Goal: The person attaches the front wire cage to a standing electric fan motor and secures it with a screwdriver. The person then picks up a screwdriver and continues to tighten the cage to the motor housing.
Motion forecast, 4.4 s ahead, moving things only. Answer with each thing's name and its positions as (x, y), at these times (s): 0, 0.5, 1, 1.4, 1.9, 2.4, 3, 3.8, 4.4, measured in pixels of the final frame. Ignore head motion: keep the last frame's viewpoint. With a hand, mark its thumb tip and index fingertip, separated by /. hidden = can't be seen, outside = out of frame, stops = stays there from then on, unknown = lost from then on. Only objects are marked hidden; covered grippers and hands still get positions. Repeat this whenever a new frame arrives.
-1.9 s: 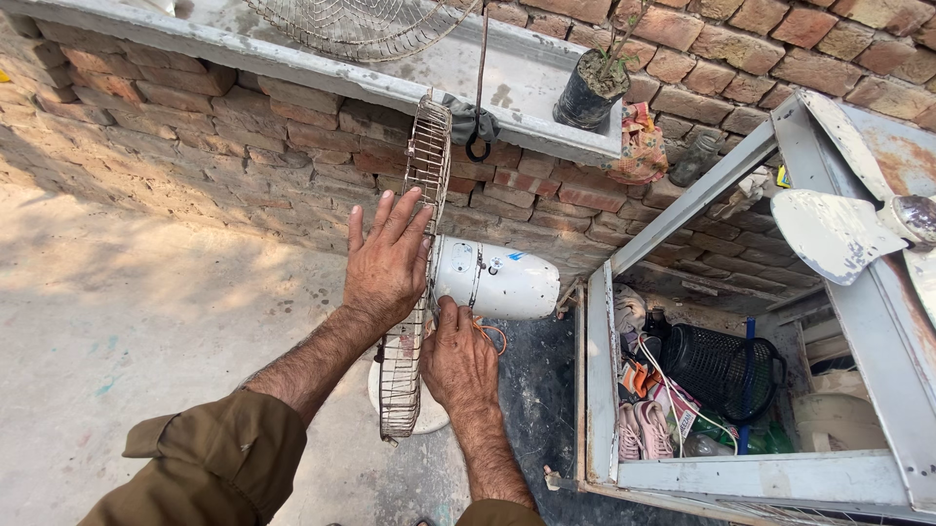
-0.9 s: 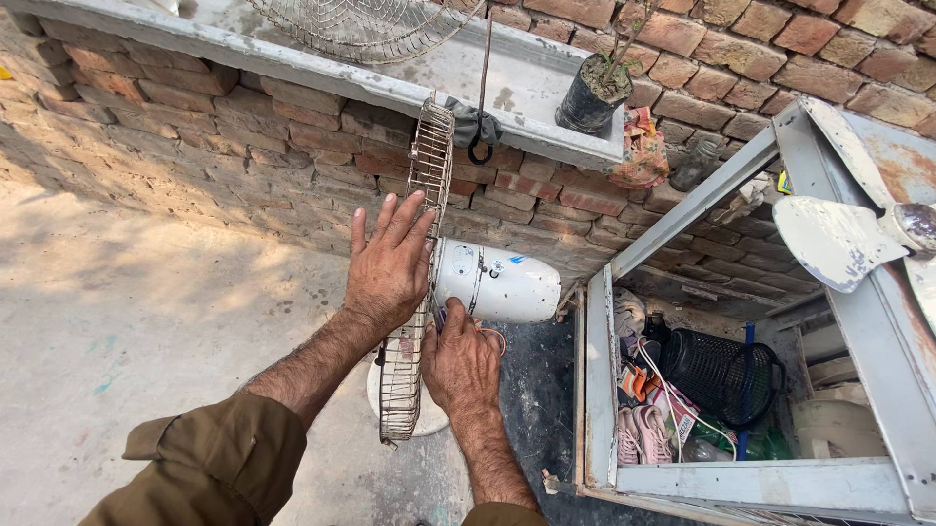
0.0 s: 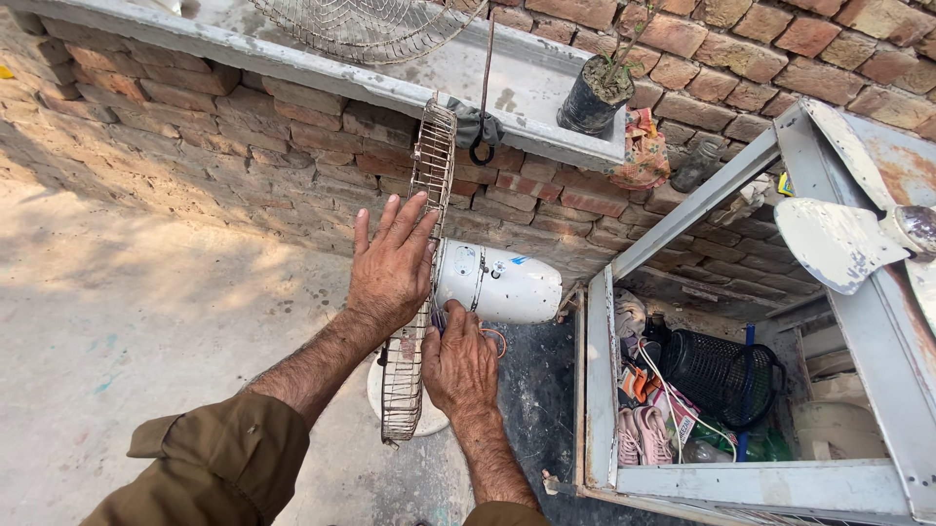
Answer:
right hand: (435, 328)/(450, 306) (445, 325)/(443, 320) (441, 330)/(453, 315) (435, 322)/(451, 311) (442, 325)/(457, 316) (444, 327)/(449, 315) (443, 330)/(461, 316) (440, 324)/(457, 314) (446, 351)/(460, 322)

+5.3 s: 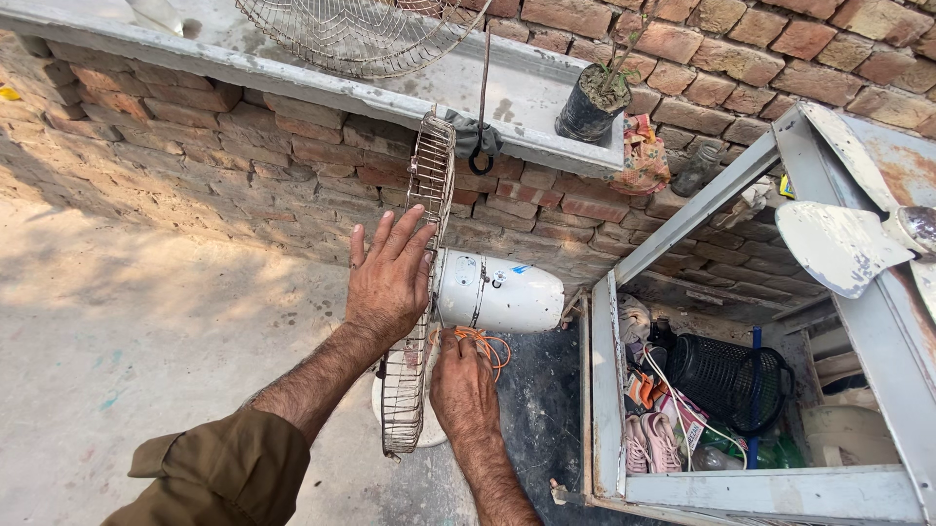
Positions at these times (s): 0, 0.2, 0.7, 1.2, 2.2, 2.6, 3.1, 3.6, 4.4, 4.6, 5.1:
right hand: (446, 360)/(450, 331) (447, 362)/(449, 330) (446, 364)/(443, 332) (436, 340)/(460, 331) (436, 335)/(459, 339) (441, 338)/(455, 328) (435, 344)/(448, 326) (444, 343)/(457, 332) (436, 339)/(450, 330) (436, 329)/(458, 330) (439, 343)/(461, 329)

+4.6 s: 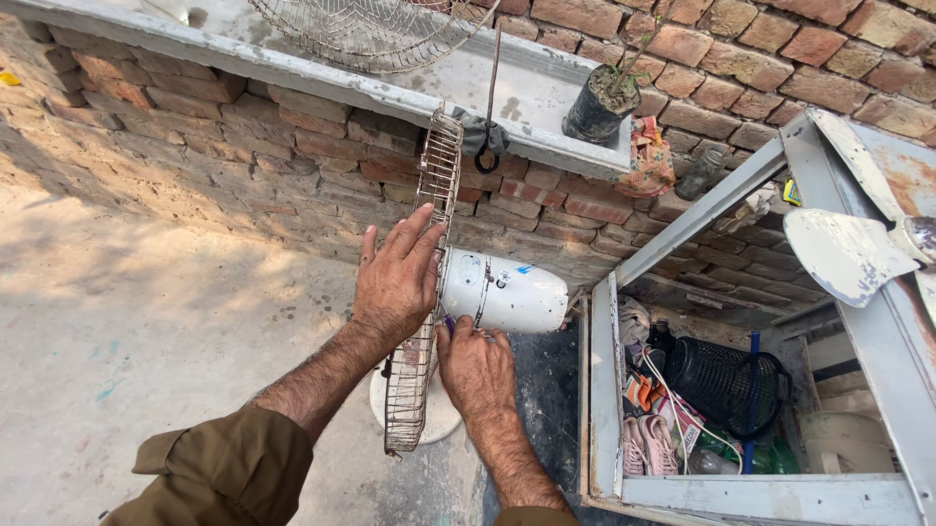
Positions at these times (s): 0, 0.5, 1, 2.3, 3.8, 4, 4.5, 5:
purple-handled screwdriver: (449, 326) (446, 330) (451, 332) hidden hidden hidden (468, 339) hidden
right hand: (441, 330)/(463, 331) (443, 344)/(465, 330) (447, 337)/(465, 315) (444, 350)/(455, 327) (456, 365)/(454, 329) (454, 367)/(454, 331) (477, 354)/(487, 348) (453, 360)/(458, 328)

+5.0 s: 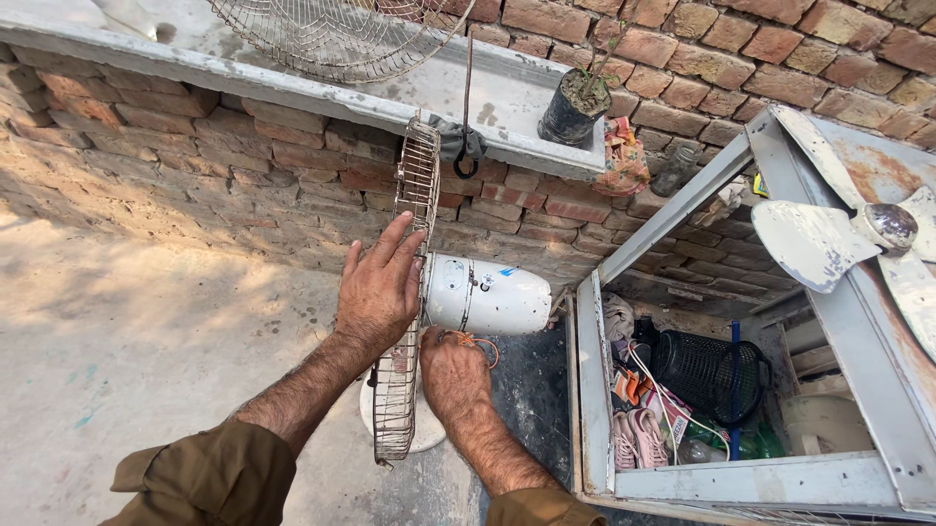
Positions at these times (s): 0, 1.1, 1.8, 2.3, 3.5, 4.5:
purple-handled screwdriver: hidden hidden hidden (429, 355) (432, 322) hidden
right hand: (439, 361)/(442, 329) (438, 357)/(443, 339) (436, 358)/(442, 340) (441, 359)/(443, 335) (441, 334)/(441, 337) (428, 335)/(437, 341)

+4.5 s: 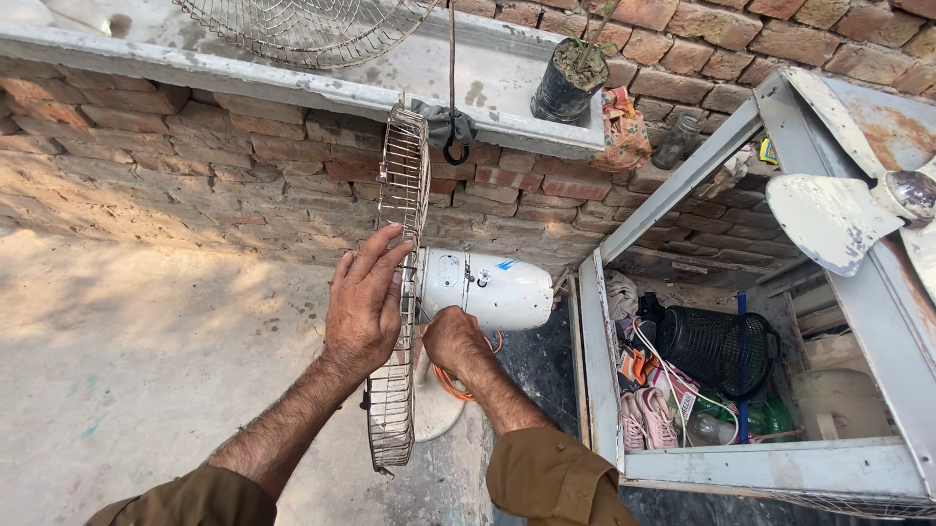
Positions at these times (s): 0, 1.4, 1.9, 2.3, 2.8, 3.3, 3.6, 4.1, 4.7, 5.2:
purple-handled screwdriver: hidden (466, 308) (518, 338) (510, 339) (517, 330) (555, 329) (600, 317) (562, 310) (538, 275) (568, 256)
left hand: (394, 278)/(409, 243) (410, 281)/(421, 245) (462, 307)/(473, 262) (494, 297)/(469, 248) (439, 225)/(432, 169) (468, 247)/(446, 192) (504, 248)/(460, 205) (536, 242)/(479, 204) (379, 187)/(374, 175) (406, 225)/(383, 207)
right hand: (425, 336)/(434, 341) (463, 334)/(456, 318) (496, 359)/(500, 341) (468, 358)/(499, 340) (485, 356)/(511, 337) (530, 351)/(551, 333) (585, 338)/(593, 315) (547, 281)/(543, 272) (557, 299)/(558, 221) (581, 285)/(585, 207)

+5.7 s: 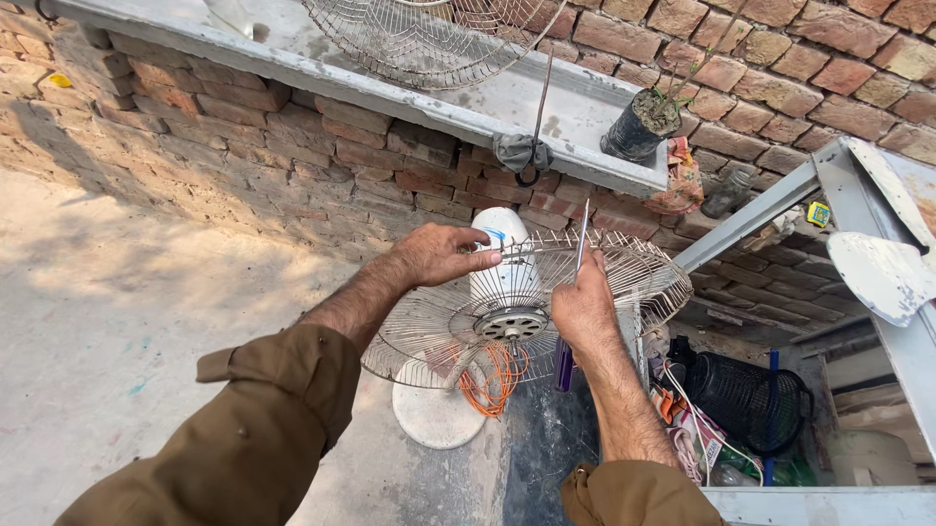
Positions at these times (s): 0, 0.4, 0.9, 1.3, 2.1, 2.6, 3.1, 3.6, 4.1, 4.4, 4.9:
white standing fan with wire cage: (507, 304) (504, 307) (515, 316) (538, 313) (539, 308) (528, 309) stops
purple-handled screwdriver: (575, 295) (591, 288) (636, 303) (647, 302) (639, 325) (616, 374) (619, 394) (603, 402) (610, 472) (572, 396) (518, 414)
left hand: (500, 255)/(482, 239) (512, 270)/(489, 259) (590, 323)/(542, 299) (631, 323)/(582, 298) (562, 363)/(531, 330) (472, 328)/(463, 268) (473, 335)/(478, 260) (474, 335)/(471, 260) stops
right hand: (566, 294)/(583, 243) (587, 295)/(596, 242) (620, 280)/(613, 267) (637, 299)/(656, 246) (629, 311)/(644, 274) (607, 366)/(601, 370) (606, 376)/(595, 398) (592, 374)/(579, 401) (631, 438)/(611, 429) (560, 387)/(553, 380) (537, 380)/(533, 379)

